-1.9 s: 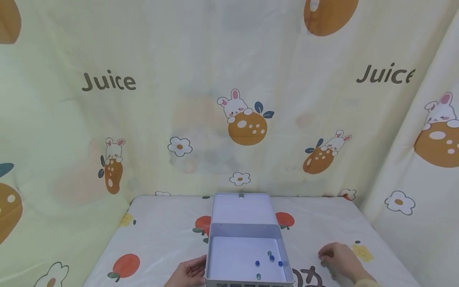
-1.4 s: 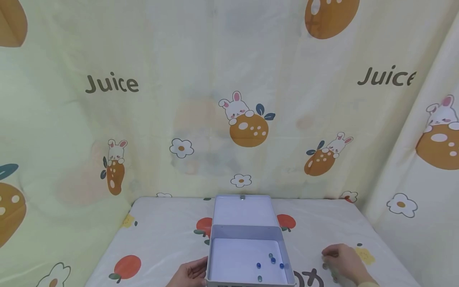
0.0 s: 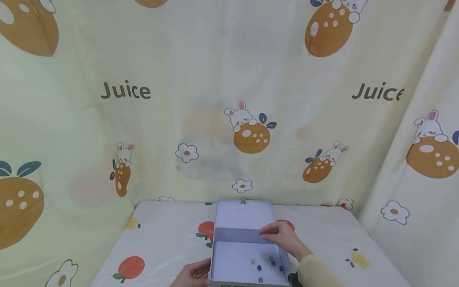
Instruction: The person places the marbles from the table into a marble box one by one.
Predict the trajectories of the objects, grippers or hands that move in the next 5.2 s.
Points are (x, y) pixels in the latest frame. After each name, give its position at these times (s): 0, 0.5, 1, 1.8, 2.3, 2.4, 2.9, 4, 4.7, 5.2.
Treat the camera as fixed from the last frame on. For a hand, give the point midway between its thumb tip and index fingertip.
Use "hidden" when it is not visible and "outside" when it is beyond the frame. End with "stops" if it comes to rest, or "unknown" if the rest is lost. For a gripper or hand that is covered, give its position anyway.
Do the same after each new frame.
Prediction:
reddish glass marble: (323, 268) (323, 268) (323, 268) (321, 267) (321, 259) (319, 254) (281, 237) (261, 267) stops
right hand: (268, 233) (284, 232) (328, 247) (324, 263) (324, 254) (322, 250) (287, 233) (282, 234) (330, 258) (334, 269)

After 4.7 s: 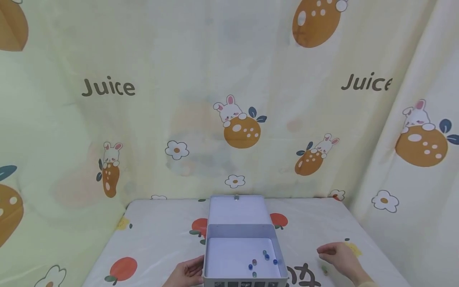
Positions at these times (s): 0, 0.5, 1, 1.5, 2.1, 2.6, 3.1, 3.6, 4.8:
green glass marble: (323, 268) (323, 268) (323, 268) (323, 266) (322, 250) (275, 235) (232, 268) (232, 268) hidden
right hand: (322, 250) (327, 260) (325, 262) (327, 264) (325, 245) (284, 228) (269, 226) (293, 233) (328, 269)

